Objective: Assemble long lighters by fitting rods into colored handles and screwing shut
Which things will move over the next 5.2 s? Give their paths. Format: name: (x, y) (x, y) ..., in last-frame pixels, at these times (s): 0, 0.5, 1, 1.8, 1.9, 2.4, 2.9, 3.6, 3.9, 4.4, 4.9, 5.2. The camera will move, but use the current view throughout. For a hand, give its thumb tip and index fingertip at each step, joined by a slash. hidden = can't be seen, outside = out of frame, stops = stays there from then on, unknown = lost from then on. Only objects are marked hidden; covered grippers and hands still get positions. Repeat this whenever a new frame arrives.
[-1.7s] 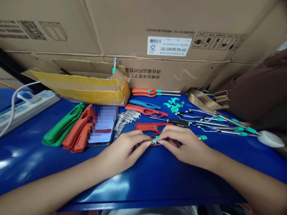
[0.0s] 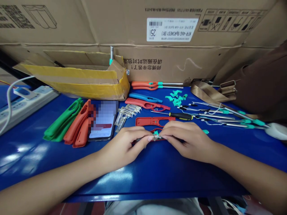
left hand: (153, 138)/(156, 143) (154, 139)/(157, 145) (154, 139)/(151, 149) (149, 139)/(153, 137) (148, 138)/(151, 136) (145, 139)/(147, 136) (146, 139)/(147, 138) (147, 142)/(156, 135) (146, 142)/(156, 135) (148, 141)/(157, 137) (145, 143)/(158, 139) (145, 144)/(158, 139)
right hand: (165, 136)/(159, 139) (165, 138)/(160, 140) (162, 141)/(160, 139) (164, 138)/(160, 136) (165, 136)/(162, 133) (166, 139)/(158, 133) (165, 141)/(157, 129) (173, 135)/(174, 136) (165, 134)/(166, 137) (165, 136)/(166, 137) (165, 137)/(165, 138) (167, 136)/(166, 139)

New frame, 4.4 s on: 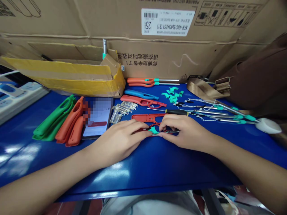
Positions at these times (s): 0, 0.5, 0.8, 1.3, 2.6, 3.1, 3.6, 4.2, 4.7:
red handle cover half: (150, 118) (150, 118) (150, 118) (150, 118) (150, 118) (152, 116) (151, 120) (151, 131) (151, 131)
left hand: (143, 138)/(153, 134) (141, 140)/(154, 136) (141, 141)/(154, 136) (142, 141)/(153, 136) (143, 138)/(147, 130) (143, 133)/(146, 128) (140, 127)/(144, 117) (140, 137)/(142, 129) (140, 137)/(142, 130)
right hand: (160, 132)/(161, 133) (161, 133)/(161, 134) (163, 132)/(161, 135) (163, 133)/(162, 136) (177, 104)/(176, 103) (167, 121)/(166, 122) (168, 114)/(164, 110) (162, 136)/(156, 128) (163, 135)/(156, 128)

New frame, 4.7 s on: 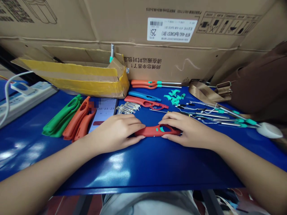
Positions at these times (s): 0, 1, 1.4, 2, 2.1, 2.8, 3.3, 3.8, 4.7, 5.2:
red lighter body with metal rod and teal trigger: (155, 133) (155, 133) (155, 133) (155, 131) (154, 130) (155, 131) (155, 138) (153, 133) (144, 119) (151, 131)
red handle cover half: (154, 131) (154, 131) (154, 131) (154, 129) (153, 128) (155, 131) (154, 138) (154, 134) (143, 119) (149, 130)
teal plastic collar: (218, 132) (218, 132) (218, 132) (218, 132) (218, 132) (218, 132) (218, 132) (205, 124) (190, 115) (172, 131)
left hand: (143, 136)/(145, 130) (143, 138)/(145, 131) (142, 136)/(145, 130) (145, 133)/(148, 128) (144, 132)/(146, 126) (151, 127)/(155, 130) (150, 145)/(156, 137) (146, 140)/(151, 133) (140, 125)/(135, 126) (146, 136)/(141, 139)
right hand: (165, 136)/(158, 129) (165, 137)/(159, 129) (165, 136)/(160, 129) (164, 135)/(161, 133) (166, 134)/(164, 132) (164, 138)/(155, 125) (163, 144)/(159, 139) (165, 139)/(171, 138) (186, 119)/(184, 120) (168, 134)/(169, 135)

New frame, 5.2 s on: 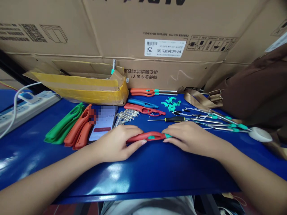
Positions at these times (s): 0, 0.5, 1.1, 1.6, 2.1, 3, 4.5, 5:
red lighter body with metal rod and teal trigger: (149, 137) (146, 136) (146, 136) (149, 140) (152, 135) (159, 144) (163, 142) (163, 142)
red handle cover half: (147, 136) (143, 136) (143, 136) (147, 139) (151, 136) (158, 145) (161, 143) (161, 144)
teal plastic collar: (168, 136) (166, 136) (166, 136) (166, 140) (174, 132) (178, 141) (180, 135) (181, 136)
black and yellow screwdriver: (173, 119) (173, 119) (173, 119) (173, 119) (173, 119) (172, 120) (176, 114) (175, 116)
left hand: (145, 141)/(140, 144) (147, 141)/(138, 146) (150, 143)/(142, 148) (147, 146)/(147, 143) (147, 140)/(148, 139) (142, 152)/(147, 142) (141, 154)/(149, 140) (146, 135)/(147, 135)
right hand: (165, 140)/(167, 140) (166, 137)/(168, 137) (165, 139)/(166, 137) (164, 143)/(167, 142) (166, 133)/(167, 135) (174, 122)/(173, 120) (178, 112)/(178, 114) (177, 114)/(176, 116)

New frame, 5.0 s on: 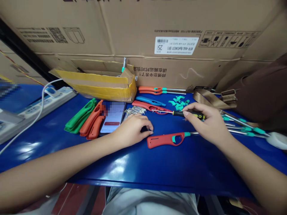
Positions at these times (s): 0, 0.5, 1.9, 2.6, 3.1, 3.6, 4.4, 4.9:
red lighter body with metal rod and teal trigger: (169, 140) (169, 140) (169, 140) (169, 140) (171, 141) (175, 144) (172, 144) (171, 144)
red handle cover half: (167, 141) (167, 141) (167, 141) (167, 141) (169, 142) (173, 145) (170, 145) (170, 145)
teal plastic collar: (187, 134) (187, 134) (187, 134) hidden hidden (195, 141) hidden hidden
black and yellow screwdriver: (183, 114) (188, 110) (181, 121) (179, 123) (186, 119) (183, 122) (179, 131) (177, 129)
left hand: (152, 131)/(153, 132) (158, 115)/(156, 115) (151, 128)/(151, 129) (152, 132)/(152, 134) (153, 149)/(161, 138) (161, 153)/(165, 140) stops
right hand: (184, 112)/(184, 114) (189, 108)/(188, 110) (181, 115)/(181, 118) (176, 127)/(176, 121) (190, 109)/(184, 113) (187, 113)/(185, 118) (178, 132)/(177, 128) (173, 133)/(174, 122)

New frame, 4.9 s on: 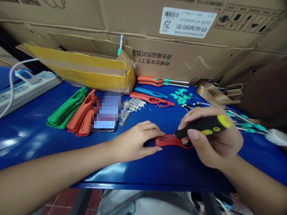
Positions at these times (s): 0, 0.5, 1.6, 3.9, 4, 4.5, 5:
black and yellow screwdriver: (194, 129) (190, 125) (188, 125) (194, 136) (191, 129) (187, 129) (191, 138)
right hand: (183, 132)/(188, 120) (182, 137)/(205, 99) (178, 135)/(195, 106) (196, 151)/(210, 121) (200, 142)/(207, 109) (194, 135)/(194, 111) (186, 142)/(181, 125)

